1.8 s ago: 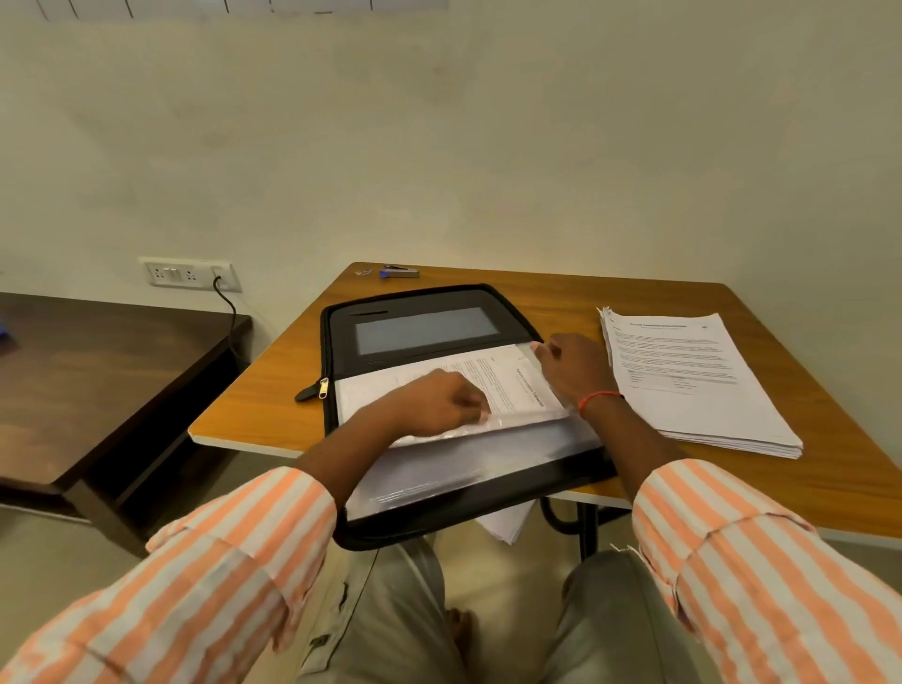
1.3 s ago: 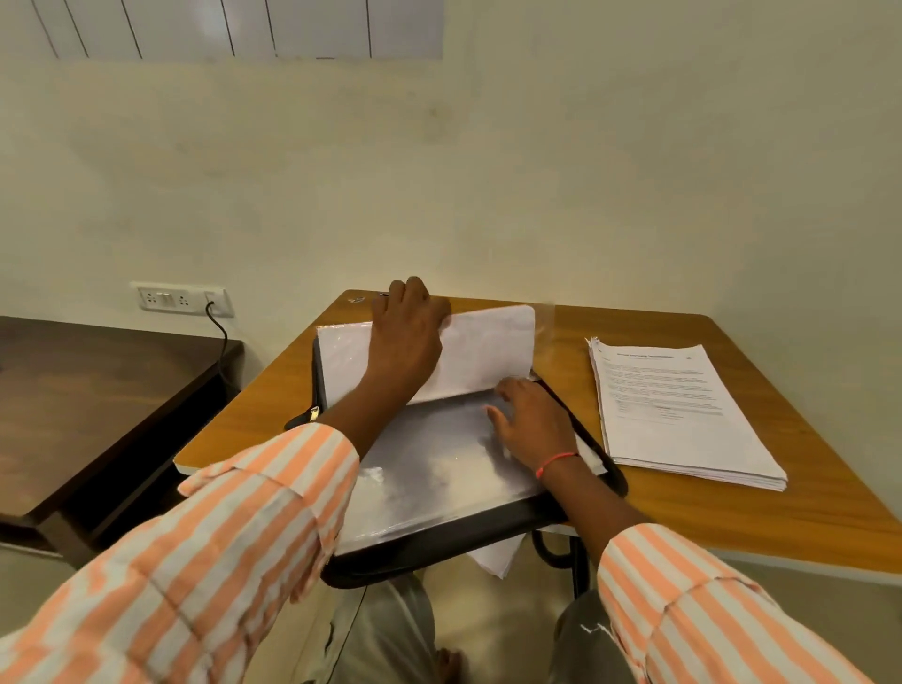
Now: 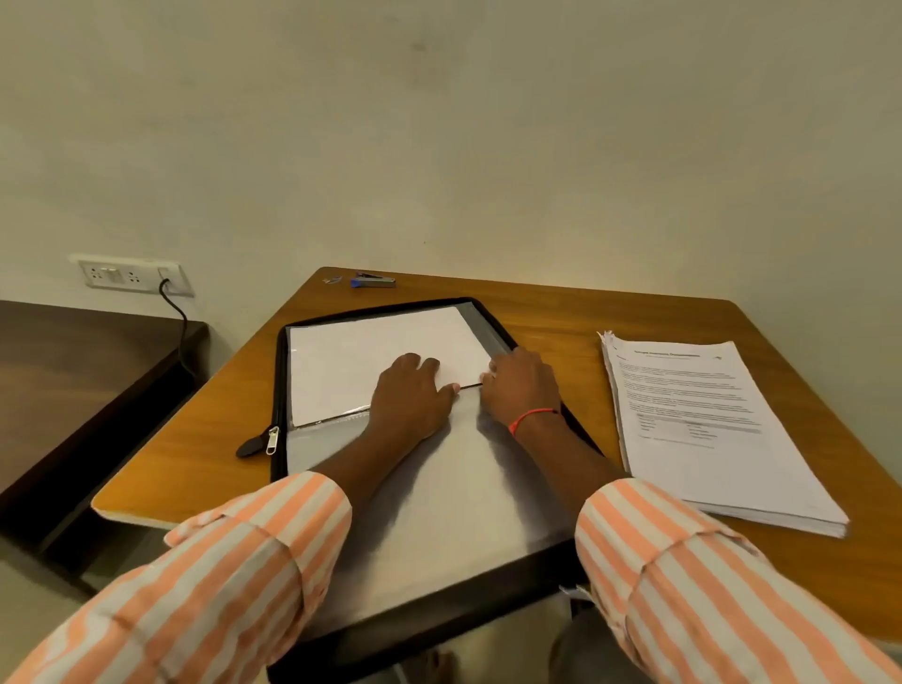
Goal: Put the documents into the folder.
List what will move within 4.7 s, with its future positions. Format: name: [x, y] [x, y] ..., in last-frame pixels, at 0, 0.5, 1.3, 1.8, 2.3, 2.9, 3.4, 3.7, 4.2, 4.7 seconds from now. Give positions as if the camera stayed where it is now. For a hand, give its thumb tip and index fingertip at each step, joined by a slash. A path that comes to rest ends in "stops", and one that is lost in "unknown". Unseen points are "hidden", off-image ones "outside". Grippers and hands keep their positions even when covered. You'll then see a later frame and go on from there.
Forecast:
black zip folder with clear sleeves: [416, 430] [431, 450] [451, 474] stops
bundle of printed documents: [705, 423] [705, 423] [710, 416] [709, 413] [672, 399] [653, 385] [584, 358] [544, 352] [517, 370] [510, 359]
left hand: [454, 383]/[433, 363] [490, 417]/[469, 379] [604, 353]/[610, 358] [619, 329]/[625, 344] [613, 330]/[622, 336] [606, 302]/[614, 304] [600, 267]/[597, 256] [583, 256]/[575, 244] [512, 310]/[496, 288] [443, 339]/[426, 324]
right hand: [488, 371]/[493, 366] [510, 406]/[508, 406] [619, 354]/[615, 370] [641, 342]/[630, 353] [655, 342]/[651, 330] [666, 302]/[666, 296] [638, 285]/[634, 274] [603, 299]/[598, 293] [586, 347]/[586, 337] [581, 361]/[583, 343]

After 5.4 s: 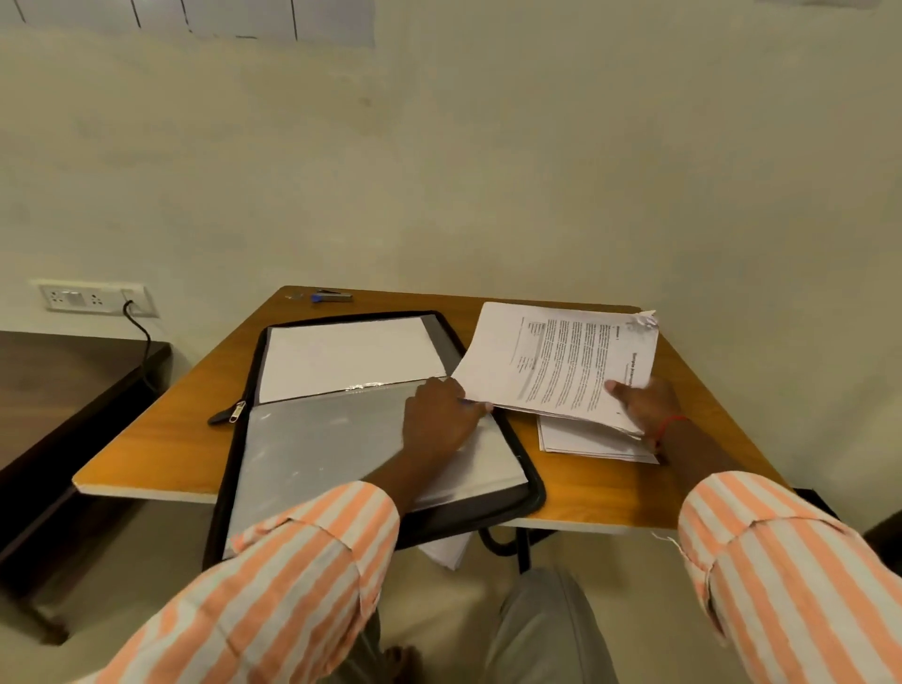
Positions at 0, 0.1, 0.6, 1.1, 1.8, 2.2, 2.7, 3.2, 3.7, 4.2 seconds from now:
bundle of printed documents: [560, 364] [573, 366] [606, 374] [584, 395] [573, 415] [569, 404] [564, 405] [569, 387] [558, 419] [502, 423]
left hand: [488, 401]/[462, 395] [499, 417]/[465, 398] [455, 388]/[457, 398] [461, 394]/[462, 410] [482, 391]/[465, 391] [471, 373]/[464, 388] [456, 362]/[453, 374] [459, 359]/[458, 368] [465, 394]/[463, 389] [483, 405]/[469, 384]
right hand: [607, 386]/[613, 377] [621, 391]/[626, 382] [656, 409]/[663, 393] [648, 422]/[649, 404] [640, 414]/[636, 400] [646, 416]/[640, 405] [641, 412]/[634, 404] [630, 404]/[623, 394] [605, 387]/[603, 387] [548, 381]/[546, 382]

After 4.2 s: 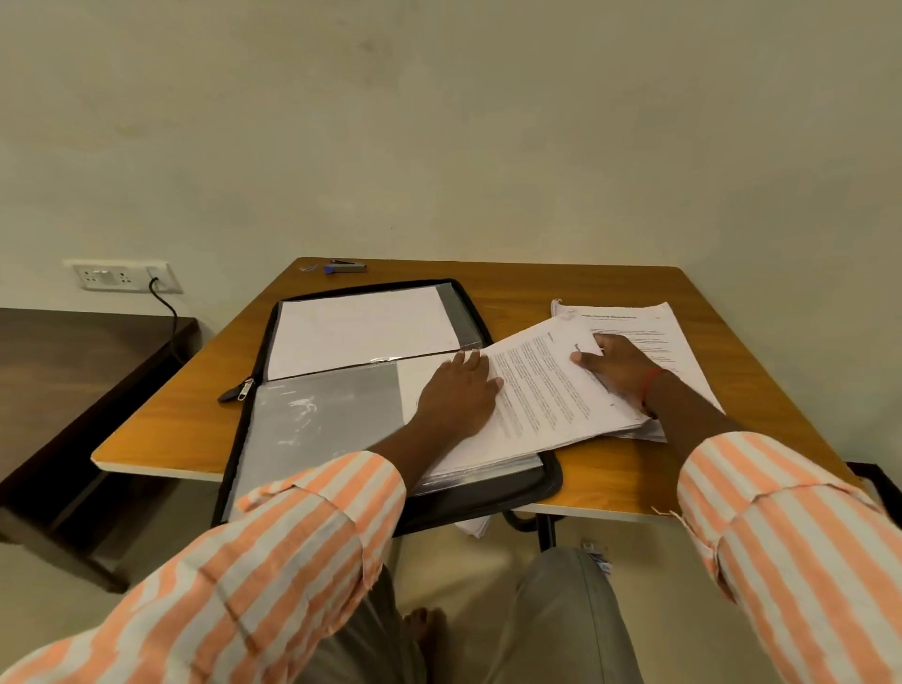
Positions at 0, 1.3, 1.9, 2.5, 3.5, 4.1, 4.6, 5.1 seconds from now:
bundle of printed documents: [519, 398] [392, 417] [371, 422] [368, 423] [357, 423] [341, 307] [362, 303] [359, 322]
left hand: [497, 378]/[484, 356] [484, 375]/[477, 362] [480, 375]/[476, 362] [491, 415]/[478, 400] [455, 399]/[454, 389] [418, 245]/[416, 227] [301, 308]/[274, 312] [299, 320]/[273, 315]
right hand: [569, 352]/[568, 353] [501, 371]/[491, 377] [502, 383]/[481, 373] [504, 361]/[503, 365] [513, 362]/[497, 349] [446, 308]/[456, 297] [433, 292]/[449, 285] [436, 315]/[444, 316]

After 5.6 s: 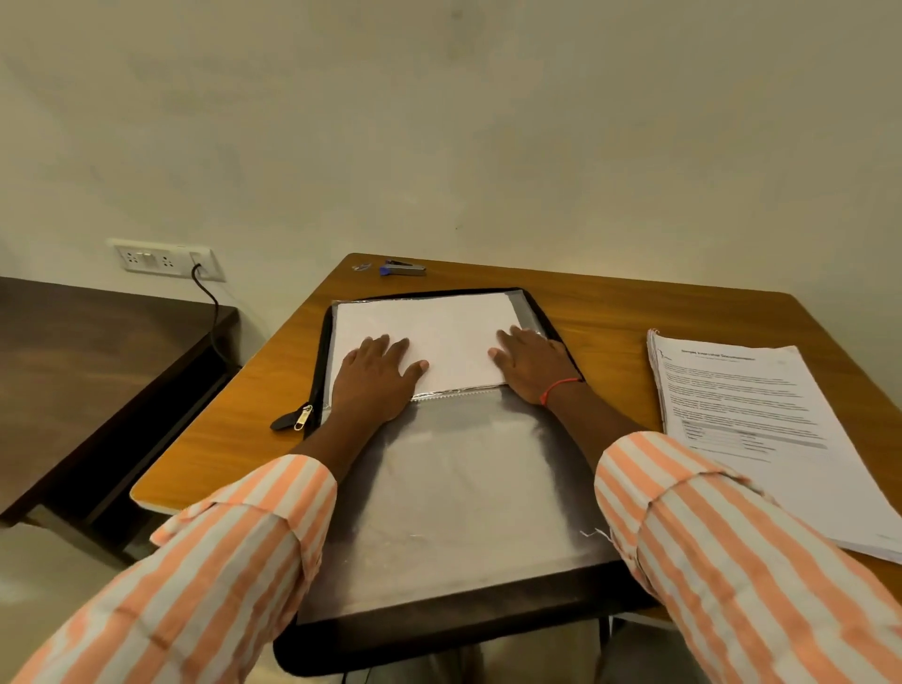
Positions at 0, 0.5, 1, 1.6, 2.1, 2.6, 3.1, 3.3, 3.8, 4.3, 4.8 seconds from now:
bundle of printed documents: [754, 426] [754, 426] [751, 424] [750, 420] [681, 384] [719, 369] [745, 360] [740, 354] [698, 378] [708, 408] [702, 423]
left hand: [419, 361]/[403, 338] [606, 427]/[593, 410] [666, 394]/[654, 402] [671, 372]/[674, 371] [633, 335]/[634, 339] [582, 388]/[593, 387] [571, 403]/[577, 407] [566, 385]/[575, 388] [566, 385]/[572, 383] [624, 423]/[603, 402] [619, 424]/[600, 406]
right hand: [496, 350]/[502, 332] [625, 389]/[624, 376] [673, 408]/[672, 416] [701, 393]/[688, 405] [764, 369]/[756, 363] [797, 393]/[812, 377] [804, 417]/[832, 402] [788, 410]/[820, 400] [754, 420]/[774, 404] [756, 451]/[769, 421] [880, 382]/[802, 414]

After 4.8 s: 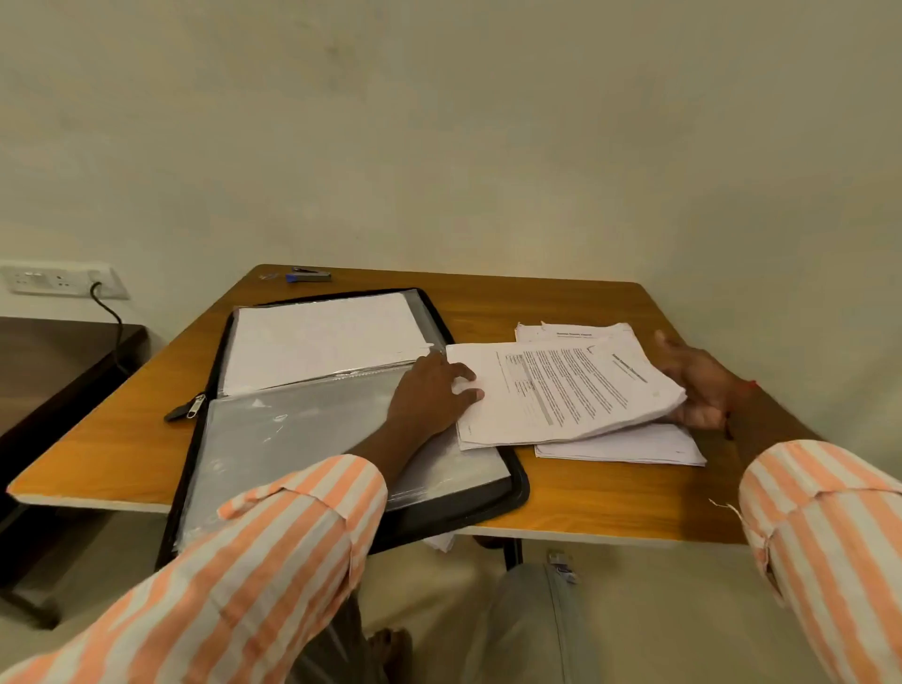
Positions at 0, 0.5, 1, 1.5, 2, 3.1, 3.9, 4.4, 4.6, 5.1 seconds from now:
bundle of printed documents: [561, 386] [559, 382] [565, 376] [564, 380] [565, 371] [532, 394] [464, 414] [379, 426] [361, 429] [328, 441]
left hand: [481, 387]/[470, 375] [442, 374]/[440, 375] [436, 352]/[443, 353] [424, 361]/[445, 362] [427, 355]/[445, 358] [452, 347]/[455, 349] [477, 403]/[443, 365] [469, 398]/[441, 366] [460, 397]/[436, 369] [460, 398]/[439, 374]
right hand: [660, 333]/[620, 366] [628, 388]/[617, 375] [630, 390]/[620, 373] [633, 392]/[622, 377] [632, 387]/[618, 370] [593, 372]/[582, 367] [550, 385]/[547, 387] [478, 392]/[482, 392] [465, 392]/[467, 393] [469, 392]/[450, 398]

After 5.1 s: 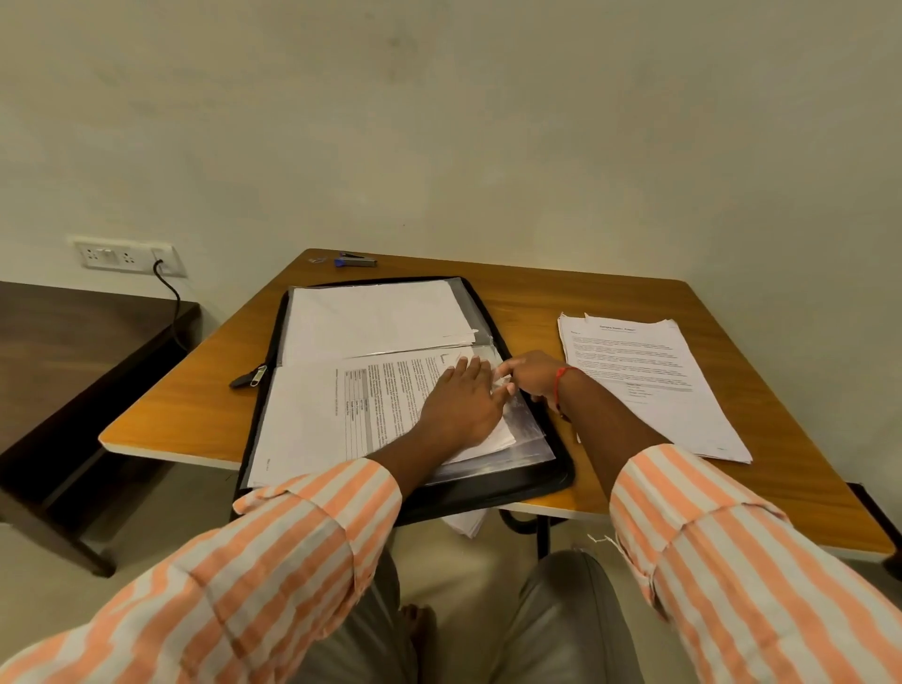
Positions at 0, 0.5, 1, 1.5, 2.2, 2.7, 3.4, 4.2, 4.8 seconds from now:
bundle of printed documents: [378, 416] [384, 416] [373, 407] [378, 323] [381, 294] [371, 316] stops
bundle of printed documents: [645, 381] [645, 381] [645, 381] [645, 381] [645, 381] [645, 381] [645, 381] [649, 385] [614, 397]
left hand: [507, 383]/[485, 360] [507, 395]/[496, 374] [461, 404]/[468, 371] [445, 289]/[467, 276] [300, 283]/[279, 294] [349, 308]/[334, 287] [366, 310]/[343, 293] [454, 352]/[447, 342] [565, 364]/[548, 351]
right hand: [515, 379]/[495, 383] [516, 364]/[501, 375] [516, 346]/[502, 354] [477, 347]/[506, 300] [461, 281]/[468, 280] [399, 322]/[408, 298] [400, 315]/[417, 296] [580, 343]/[595, 343] [640, 364]/[671, 368]

